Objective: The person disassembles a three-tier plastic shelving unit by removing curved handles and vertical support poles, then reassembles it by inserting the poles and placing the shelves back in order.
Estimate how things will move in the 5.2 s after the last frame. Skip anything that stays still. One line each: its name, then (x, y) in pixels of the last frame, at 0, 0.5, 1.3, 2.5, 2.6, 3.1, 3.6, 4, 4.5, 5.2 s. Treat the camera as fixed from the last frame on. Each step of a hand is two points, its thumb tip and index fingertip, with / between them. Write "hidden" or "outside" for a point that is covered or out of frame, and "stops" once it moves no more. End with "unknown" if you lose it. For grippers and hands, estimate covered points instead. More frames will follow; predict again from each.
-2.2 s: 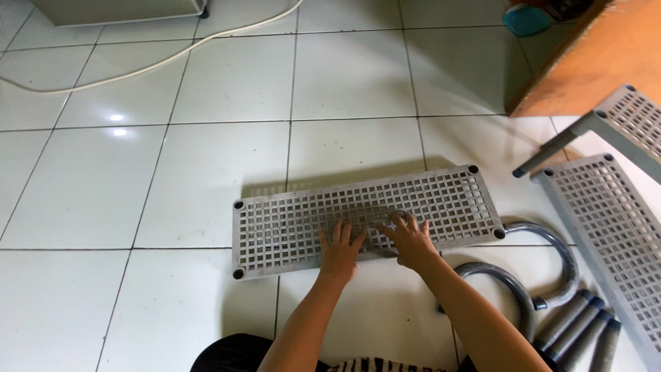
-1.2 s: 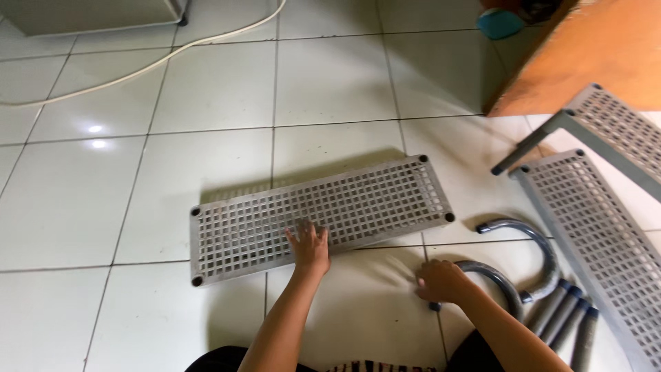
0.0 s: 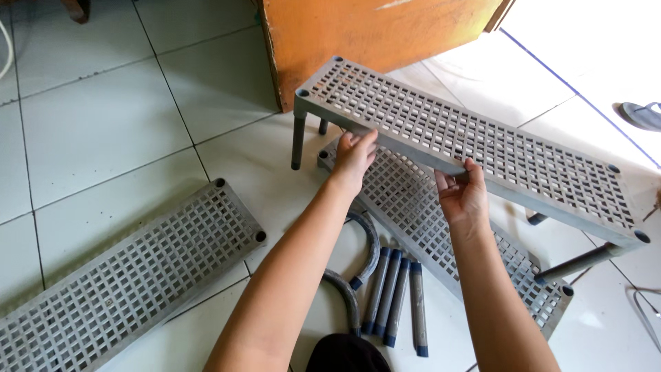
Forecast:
gray perforated shelf with four legs: (465, 143) (423, 127) (124, 217) (62, 282) (62, 284) (63, 289) (67, 293) (75, 292) (83, 274) (79, 286)
left hand: (375, 132)/(367, 130) (320, 133)/(320, 131) (30, 304)/(41, 294) outside outside outside outside outside outside outside
right hand: (472, 161)/(466, 162) (439, 148)/(433, 148) (179, 219)/(176, 215) (148, 257)/(142, 256) (148, 258)/(144, 258) (150, 264)/(146, 263) (152, 276)/(146, 272) (150, 277)/(146, 275) (223, 264)/(223, 267) (293, 229)/(295, 222)

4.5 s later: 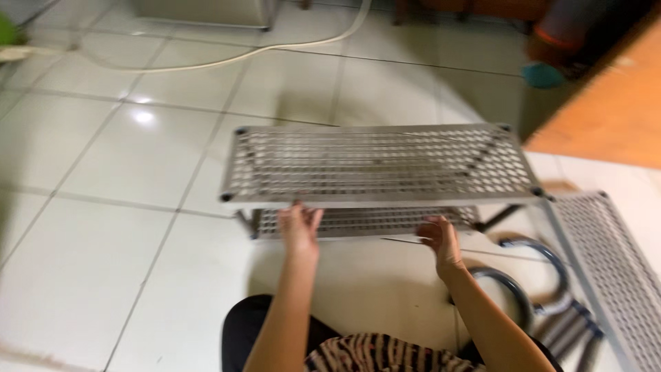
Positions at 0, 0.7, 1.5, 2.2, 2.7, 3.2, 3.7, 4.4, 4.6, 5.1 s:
gray perforated shelf with four legs: (377, 163) (348, 175) (328, 188) (320, 185) (321, 188) (320, 185) (319, 184) (319, 183) (322, 182) (327, 173)
left hand: (301, 204)/(294, 209) (287, 204)/(287, 204) (265, 224)/(266, 216) (451, 182)/(449, 176) (451, 178)/(451, 172) (448, 178)/(450, 173) (448, 178)/(450, 175) (445, 178)/(446, 173) (453, 177)/(451, 169) (470, 200)/(465, 183)
right hand: (441, 218)/(429, 221) (479, 232)/(481, 228) (478, 209)/(476, 199) (466, 190)/(462, 182) (467, 195)/(462, 186) (466, 193)/(461, 184) (465, 193)/(460, 184) (468, 194)/(464, 185) (468, 195)/(464, 186) (493, 210)/(494, 199)

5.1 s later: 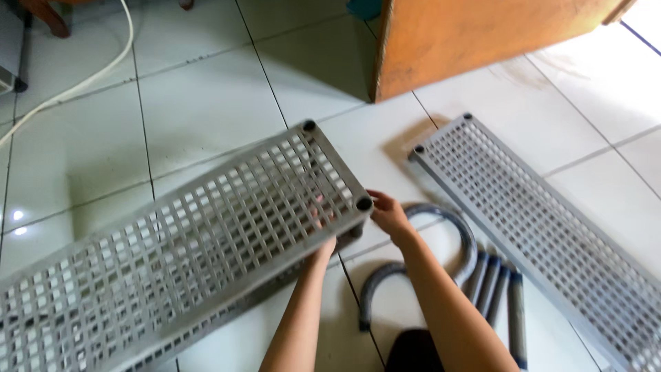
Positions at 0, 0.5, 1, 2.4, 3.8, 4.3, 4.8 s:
gray pole with blue ends: (476, 279) (476, 279) (452, 305) (378, 187) (376, 208) stops
gray pole with blue ends: (487, 286) (487, 286) (487, 286) hidden (477, 308) (473, 307) (524, 197)
left hand: (334, 213)/(320, 196) (433, 276)/(433, 268) (461, 295)/(457, 289) (387, 199)/(378, 167) (482, 307)/(477, 291) (463, 294)/(462, 283) (524, 207)/(517, 184)
right hand: (365, 208)/(363, 191) (446, 261)/(453, 246) (470, 294)/(478, 289) (378, 216)/(375, 184) (485, 302)/(481, 300) (472, 303)/(475, 298) (512, 212)/(525, 197)

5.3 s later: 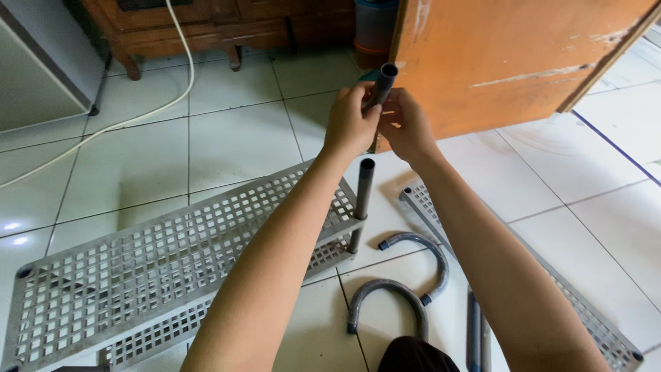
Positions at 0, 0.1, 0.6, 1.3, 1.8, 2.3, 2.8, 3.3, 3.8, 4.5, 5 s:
gray pole with blue ends: (379, 91) (363, 100) (334, 124) (326, 127) (326, 126) (327, 139) stops
gray pole with blue ends: (473, 331) (473, 331) (473, 331) (473, 331) (473, 331) (473, 331) (473, 331) (466, 332) (458, 327) (370, 255) (106, 237)
left hand: (379, 106)/(375, 86) (359, 113)/(356, 95) (336, 129)/(333, 115) (330, 130)/(325, 116) (330, 131)/(324, 121) (313, 144)/(298, 124) (418, 196)/(408, 174) (469, 315)/(463, 298) (456, 318)/(452, 316) (375, 251)/(367, 240) (144, 235)/(128, 226)
right hand: (375, 120)/(379, 100) (361, 127)/(359, 105) (335, 139)/(332, 123) (331, 141)/(330, 127) (332, 141)/(328, 124) (347, 153)/(348, 127) (452, 218)/(455, 197) (473, 323)/(473, 314) (460, 323)/(464, 326) (373, 260)/(374, 243) (150, 245)/(145, 219)

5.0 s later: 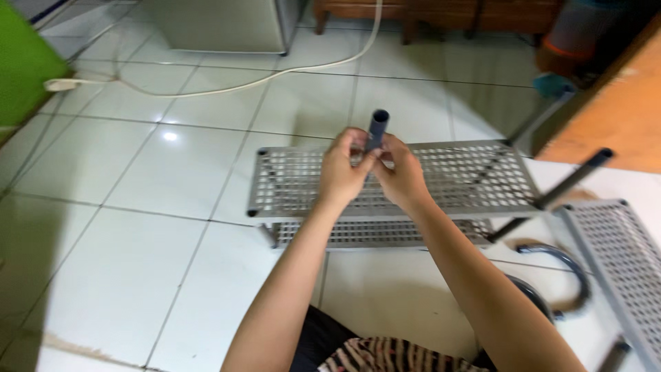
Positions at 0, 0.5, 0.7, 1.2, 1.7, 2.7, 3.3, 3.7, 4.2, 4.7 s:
gray pole with blue ends: (375, 137) (255, 123) (251, 123) (252, 125) (253, 126) (246, 127) stops
left hand: (377, 149)/(367, 139) (269, 130)/(259, 118) (267, 129)/(256, 119) (267, 132)/(258, 123) (267, 136)/(259, 125) (265, 147)/(232, 128) (402, 171)/(383, 147) (589, 244)/(587, 222) (585, 345)/(574, 331) (566, 344)/(563, 332)
right hand: (373, 159)/(374, 138) (270, 138)/(268, 125) (269, 138)/(267, 126) (271, 140)/(268, 130) (271, 144)/(268, 129) (274, 153)/(276, 127) (405, 185)/(415, 154) (586, 257)/(615, 234) (599, 357)/(616, 352) (582, 348)/(581, 344)

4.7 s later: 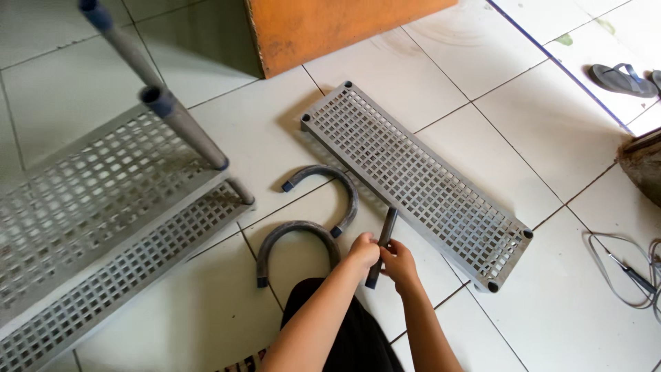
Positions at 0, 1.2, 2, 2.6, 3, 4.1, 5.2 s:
gray perforated plastic shelf panel: (413, 182) (413, 182) (413, 182) (413, 182) (413, 182) (413, 182) (425, 195)
gray pole with blue ends: (381, 248) outside outside outside outside hidden hidden
left hand: (376, 245)/(374, 234) outside outside outside outside (299, 186)/(279, 144) (364, 167)/(355, 162)
right hand: (380, 248)/(383, 240) outside outside outside outside (301, 193)/(338, 148) (403, 207)/(396, 212)

